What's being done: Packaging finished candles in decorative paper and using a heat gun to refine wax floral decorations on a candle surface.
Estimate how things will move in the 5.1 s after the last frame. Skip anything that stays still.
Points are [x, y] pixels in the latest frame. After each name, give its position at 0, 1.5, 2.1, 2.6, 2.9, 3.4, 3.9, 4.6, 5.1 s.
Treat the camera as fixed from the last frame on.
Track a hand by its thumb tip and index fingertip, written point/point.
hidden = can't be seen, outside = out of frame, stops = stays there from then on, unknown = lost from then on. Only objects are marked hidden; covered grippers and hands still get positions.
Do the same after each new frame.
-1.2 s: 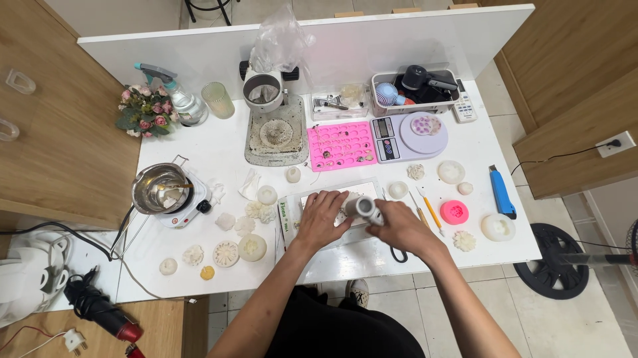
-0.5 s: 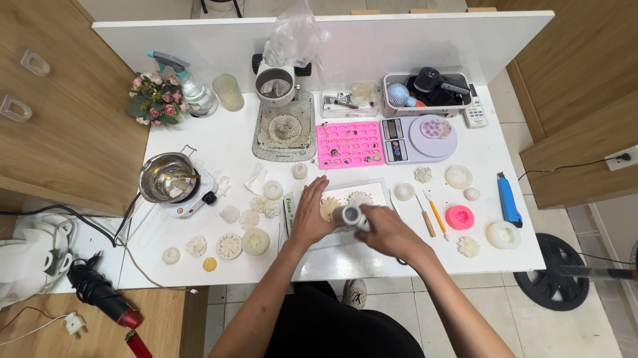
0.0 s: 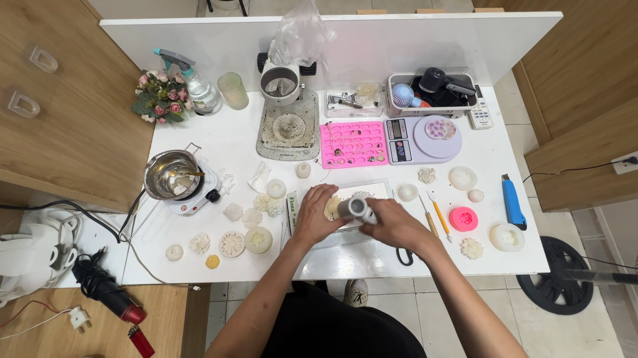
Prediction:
small white and grey heat gun: [358, 209] [354, 206] [378, 199] [387, 206] [356, 214] [350, 209] [390, 204] [362, 202] [372, 197]
right hand: [363, 222]/[364, 206] [359, 224]/[359, 207] [375, 222]/[377, 205] [387, 227]/[389, 212] [363, 227]/[367, 215] [359, 224]/[362, 210] [390, 224]/[393, 210] [359, 228]/[361, 213] [374, 223]/[375, 210]

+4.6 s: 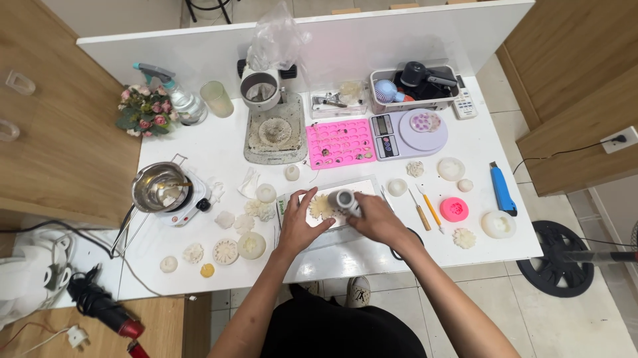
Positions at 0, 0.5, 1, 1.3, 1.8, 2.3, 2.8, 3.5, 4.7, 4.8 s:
small white and grey heat gun: [346, 201] [356, 195] [372, 199] [340, 205] [342, 193] [374, 192] [337, 206] [355, 191] [335, 194] [339, 202]
right hand: [345, 228]/[346, 212] [359, 221]/[360, 208] [375, 222]/[376, 209] [349, 228]/[351, 213] [347, 217]/[348, 202] [374, 216]/[378, 200] [345, 225]/[348, 209] [357, 215]/[358, 200] [347, 218]/[346, 204] [353, 213]/[352, 200]

